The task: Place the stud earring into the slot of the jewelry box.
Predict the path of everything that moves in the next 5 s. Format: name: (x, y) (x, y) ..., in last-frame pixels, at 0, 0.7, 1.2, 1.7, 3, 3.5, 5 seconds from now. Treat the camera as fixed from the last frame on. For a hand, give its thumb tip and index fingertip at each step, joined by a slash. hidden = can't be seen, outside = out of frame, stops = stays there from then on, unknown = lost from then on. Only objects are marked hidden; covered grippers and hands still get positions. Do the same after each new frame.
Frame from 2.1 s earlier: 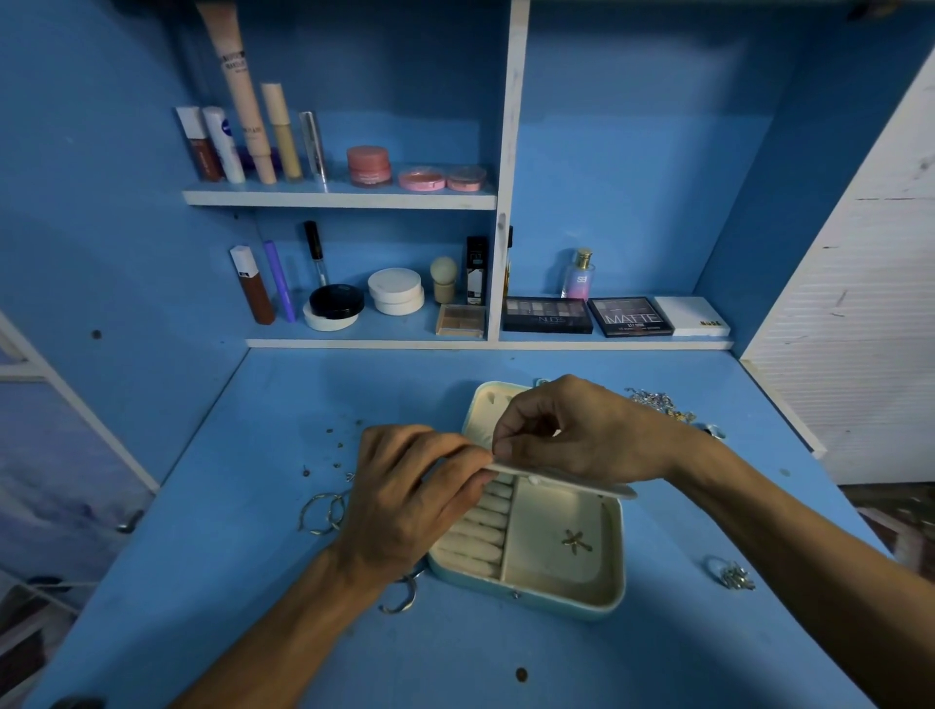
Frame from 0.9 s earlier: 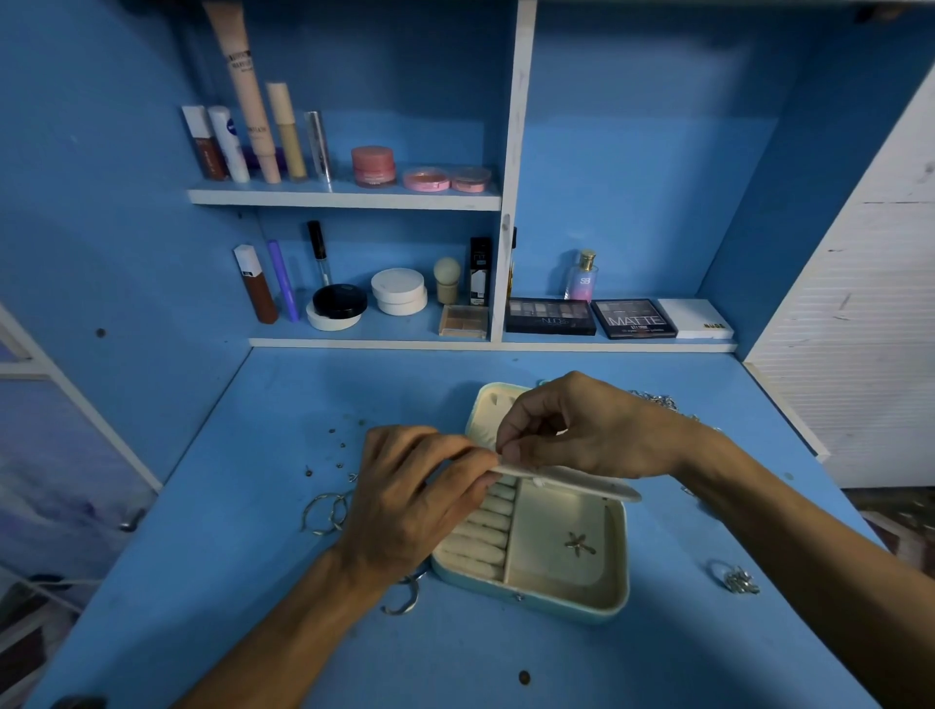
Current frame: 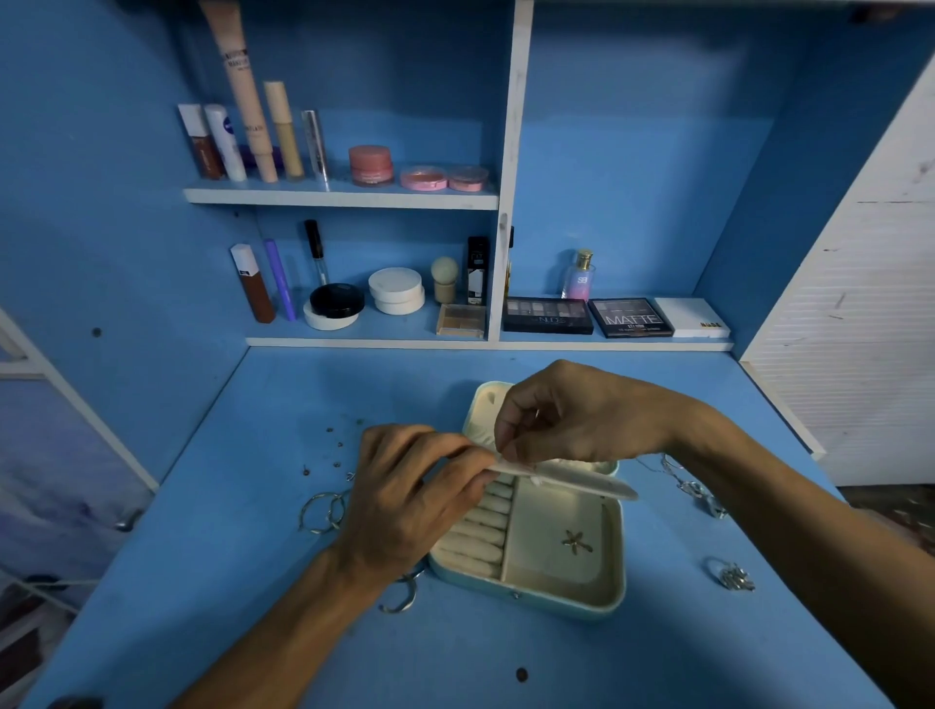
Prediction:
perforated earring flap of jewelry box: (544, 474) (544, 477) (551, 440) (553, 414) stops
silver flower stud earring: (576, 541) (576, 541) (576, 541) (576, 541) (576, 542) hidden (582, 391)
green and gold stud earring: hidden hidden (510, 418) (521, 379) stops
left hand: (488, 458)/(483, 447) (489, 464)/(475, 450) (499, 413)/(490, 387) (515, 373)/(511, 340) (504, 385)/(499, 358) (507, 385)/(501, 358) (524, 368)/(528, 350)
right hand: (510, 450)/(499, 452) (508, 459)/(497, 469) (528, 370)/(509, 392) (621, 338)/(588, 364) (578, 550)/(566, 530) (593, 500)/(571, 501) (594, 390)/(584, 384)

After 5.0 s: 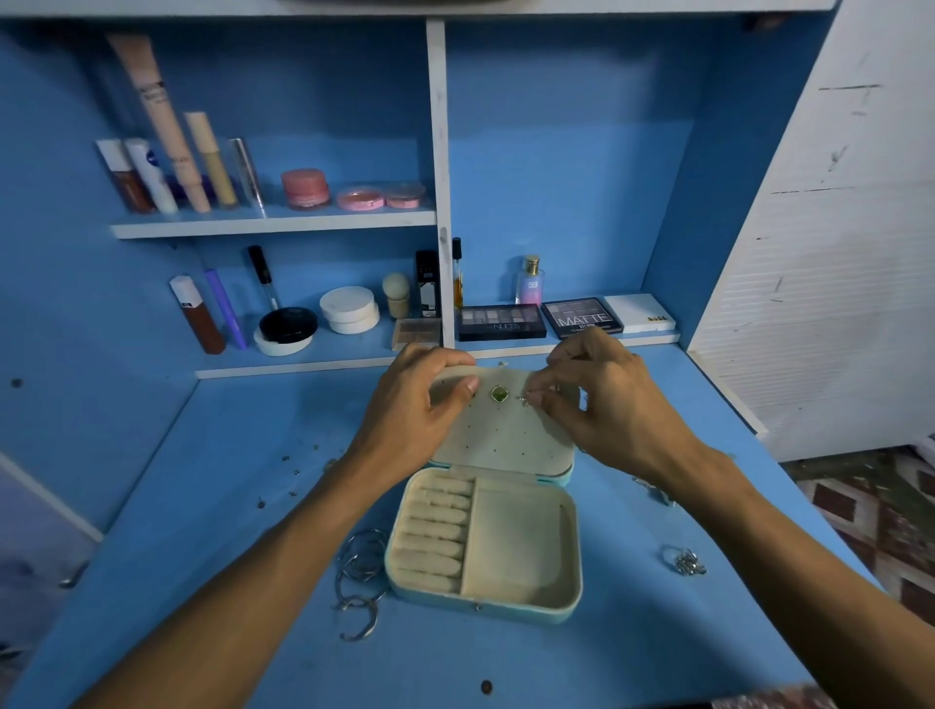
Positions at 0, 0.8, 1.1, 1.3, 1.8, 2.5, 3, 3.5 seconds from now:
perforated earring flap of jewelry box: (503, 427) (509, 440) (512, 443) (516, 464) (510, 499) stops
silver flower stud earring: (527, 396) (530, 395) (526, 404) (528, 461) hidden hidden hidden hidden
left hand: (471, 379)/(474, 360) (541, 401)/(516, 374) (536, 407)/(517, 387) (522, 458)/(505, 439) (503, 510)/(482, 504) stops
right hand: (539, 394)/(529, 389) (543, 360)/(535, 345) (564, 359)/(541, 355) (568, 373)/(548, 376) (549, 441)/(540, 434) (524, 454)/(515, 457) (547, 451)/(546, 453) (555, 442)/(544, 453)

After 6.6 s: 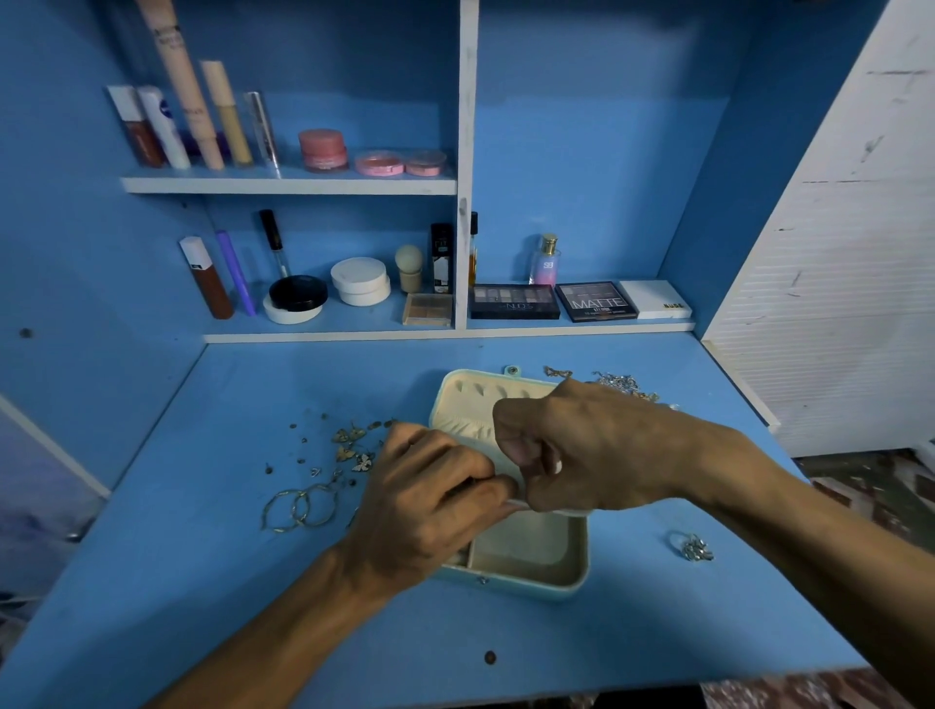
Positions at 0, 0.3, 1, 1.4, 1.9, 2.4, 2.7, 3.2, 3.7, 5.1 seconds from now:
perforated earring flap of jewelry box: hidden (517, 479) (531, 408) (517, 403) (515, 402) (519, 411) (515, 431) (513, 435) (506, 474) (512, 407)
green and gold stud earring: hidden hidden (480, 376) (480, 376) (480, 376) (477, 394) (472, 420) (468, 422) hidden (487, 382)
right hand: (526, 491)/(527, 461) (541, 466)/(526, 445) (560, 381)/(551, 376) (533, 390)/(535, 364) (531, 369)/(533, 363) (491, 376)/(474, 380) (495, 407)/(478, 416) (485, 404)/(472, 414) (477, 447)/(471, 461) (549, 359)/(528, 353)

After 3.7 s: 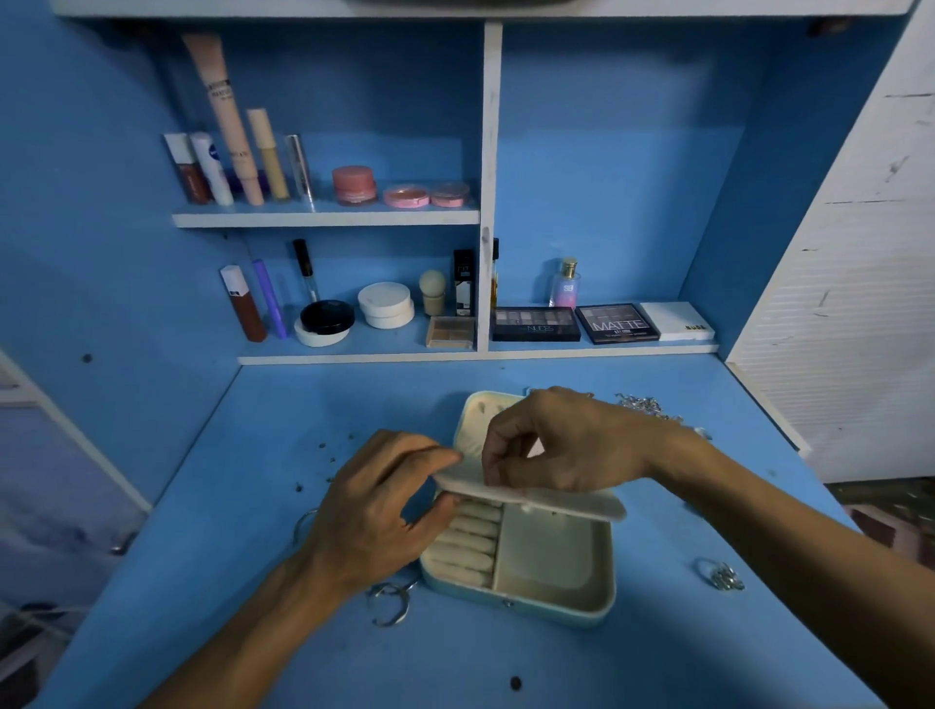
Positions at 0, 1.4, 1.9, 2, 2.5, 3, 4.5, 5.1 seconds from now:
perforated earring flap of jewelry box: (529, 497) (533, 429) (531, 439) stops
left hand: (450, 474)/(449, 446) (476, 389)/(472, 399) (457, 394)/(463, 402) (431, 393)/(438, 397) (309, 453)/(319, 449) (291, 456)/(299, 445) (361, 468)/(367, 462) (390, 484)/(398, 475)
right hand: (500, 469)/(494, 484) (569, 382)/(548, 375) (571, 386)/(545, 382) (554, 380)/(530, 375) (407, 450)/(395, 449) (357, 429)/(348, 427) (401, 424)/(398, 426) (426, 413)/(420, 418)

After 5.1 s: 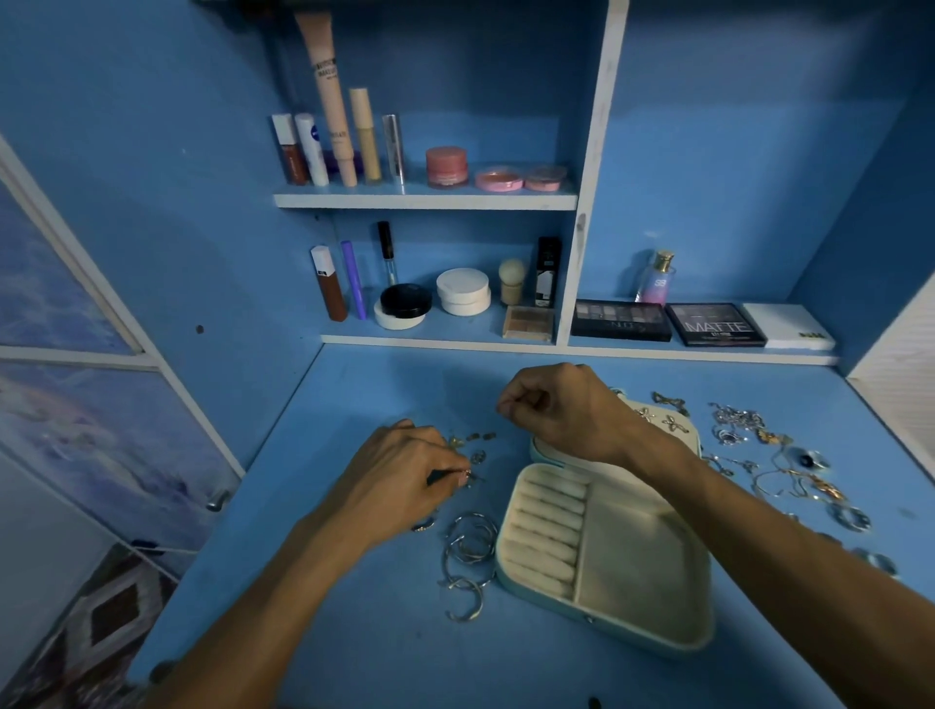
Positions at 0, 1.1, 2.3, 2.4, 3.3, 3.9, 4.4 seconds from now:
small ornate gold stud earring: hidden (479, 427) (585, 423) (590, 426) (602, 439) (601, 424) (618, 428)
left hand: (468, 475)/(475, 467) (474, 417)/(487, 407) (581, 430)/(588, 404) (586, 433)/(592, 408) (589, 448)/(605, 427) (590, 435)/(601, 418) (605, 421)/(621, 416)
right hand: (509, 407)/(502, 411) (544, 410)/(528, 407) (603, 427)/(592, 424) (611, 418)/(600, 421) (620, 435)/(610, 443) (618, 424)/(608, 419) (634, 423)/(625, 415)

